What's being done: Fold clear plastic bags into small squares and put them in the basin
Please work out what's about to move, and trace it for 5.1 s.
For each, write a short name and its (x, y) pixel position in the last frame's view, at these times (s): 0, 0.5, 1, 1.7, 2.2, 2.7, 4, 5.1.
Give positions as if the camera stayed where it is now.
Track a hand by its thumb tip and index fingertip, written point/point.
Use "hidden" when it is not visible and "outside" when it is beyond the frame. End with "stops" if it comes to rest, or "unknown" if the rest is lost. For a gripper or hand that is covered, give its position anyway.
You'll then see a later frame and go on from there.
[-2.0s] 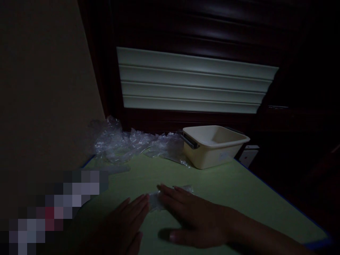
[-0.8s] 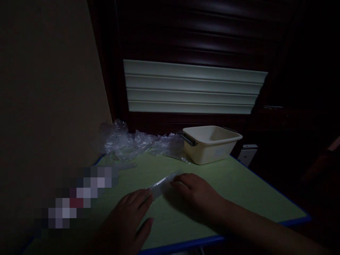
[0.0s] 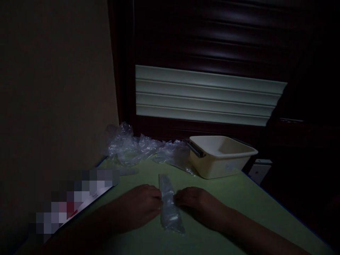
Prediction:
clear plastic glove: (168, 204) (170, 200) (170, 194) (171, 192) (168, 195) (168, 194) (169, 192) (169, 199)
left hand: (160, 208)/(167, 211) (159, 203)/(163, 210) (160, 205)/(168, 207) (163, 195)/(161, 207) (159, 198)/(157, 209) (156, 200)/(161, 200) (156, 207)/(169, 195) (159, 197)/(164, 193)
right hand: (180, 205)/(173, 207) (180, 211)/(175, 210) (184, 202)/(178, 206) (178, 202)/(179, 202) (181, 204)/(174, 199) (175, 209)/(167, 210) (177, 201)/(171, 205) (177, 200)/(180, 195)

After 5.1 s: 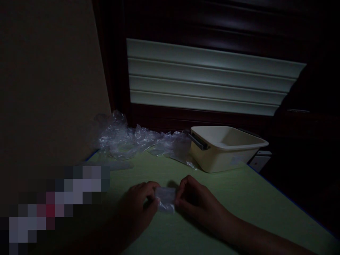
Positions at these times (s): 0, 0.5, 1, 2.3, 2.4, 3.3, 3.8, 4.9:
clear plastic glove: (166, 199) (160, 203) (167, 201) (168, 207) (168, 210) (168, 195) (174, 194) (221, 139)
left hand: (155, 197)/(161, 192) (151, 193)/(158, 179) (163, 207)/(163, 209) (163, 202)/(158, 199) (163, 203)/(160, 200) (165, 199)/(163, 201) (164, 199)/(168, 199) (206, 152)/(214, 150)
right hand: (175, 202)/(179, 196) (173, 224)/(160, 210) (177, 210)/(169, 208) (175, 204)/(169, 190) (172, 207)/(168, 196) (175, 191)/(174, 195) (181, 184)/(182, 192) (218, 134)/(219, 134)

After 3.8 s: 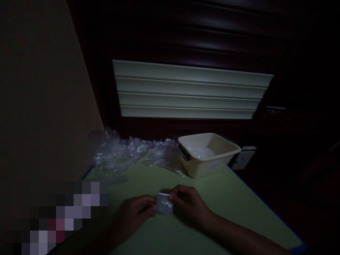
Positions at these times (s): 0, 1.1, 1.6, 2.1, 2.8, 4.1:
clear plastic glove: (164, 204) (205, 148) (205, 151) (202, 154) (197, 154) (190, 153)
left hand: (156, 209)/(159, 208) (190, 163)/(197, 162) (188, 163)/(196, 159) (190, 166)/(196, 165) (191, 166)/(196, 165) (191, 163)/(196, 162)
right hand: (169, 196)/(170, 201) (203, 143)/(204, 143) (204, 147)/(202, 148) (207, 155)/(200, 153) (204, 158)/(195, 152) (193, 159)/(185, 148)

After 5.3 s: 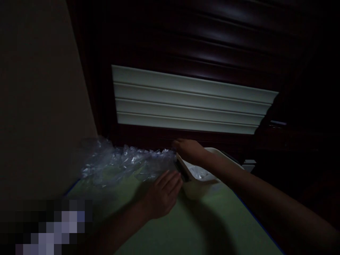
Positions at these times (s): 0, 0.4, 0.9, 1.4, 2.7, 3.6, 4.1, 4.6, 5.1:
clear plastic glove: hidden (139, 163) (140, 158) (151, 207) (149, 225) (142, 224) (143, 226) (142, 218) (148, 230)
left hand: (174, 194)/(182, 183) (125, 192)/(124, 185) (122, 186)/(122, 178) (148, 208)/(151, 200) (115, 182)/(136, 185) (134, 187)/(136, 183) (138, 194)/(139, 184) (127, 185)/(130, 183) (126, 185)/(131, 187)
right hand: (179, 149)/(173, 148) (133, 171)/(130, 162) (139, 153)/(141, 148) (155, 184)/(153, 185) (156, 187)/(156, 182) (156, 184)/(155, 182) (157, 184)/(157, 181) (160, 185)/(163, 188) (165, 185)/(166, 187)

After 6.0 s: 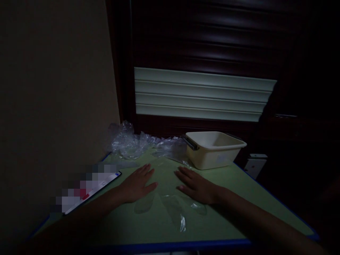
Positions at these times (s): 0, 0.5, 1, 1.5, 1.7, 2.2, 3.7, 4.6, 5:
clear plastic glove: (168, 192) (166, 190) (165, 184) (166, 188) (166, 189) (167, 191) (170, 195) (173, 193) (173, 196)
left hand: (156, 185)/(154, 171) (156, 183)/(154, 170) (145, 176)/(149, 178) (139, 196)/(149, 189) (144, 197)/(147, 195) (148, 188)/(152, 180) (150, 194)/(156, 198) (160, 204)/(161, 197) (158, 192)/(157, 197)
right hand: (179, 190)/(175, 173) (183, 181)/(177, 181) (154, 216)/(156, 217) (157, 188)/(162, 193) (158, 184)/(162, 188) (169, 178)/(164, 173) (174, 210)/(171, 212) (170, 193)/(173, 190) (178, 200)/(166, 180)

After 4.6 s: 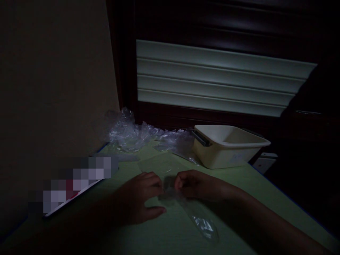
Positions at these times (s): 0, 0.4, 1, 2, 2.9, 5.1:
clear plastic glove: (177, 196) (178, 200) (179, 201) (179, 204) (182, 203) (180, 195)
left hand: (162, 208)/(162, 200) (159, 193)/(159, 199) (162, 200)/(157, 202) (161, 208)/(160, 207) (166, 205)/(171, 204) unknown
right hand: (175, 198)/(178, 193) (185, 209)/(170, 180) (174, 187)/(171, 175) (176, 206)/(173, 213) (200, 205)/(189, 209) (187, 189)/(180, 187)

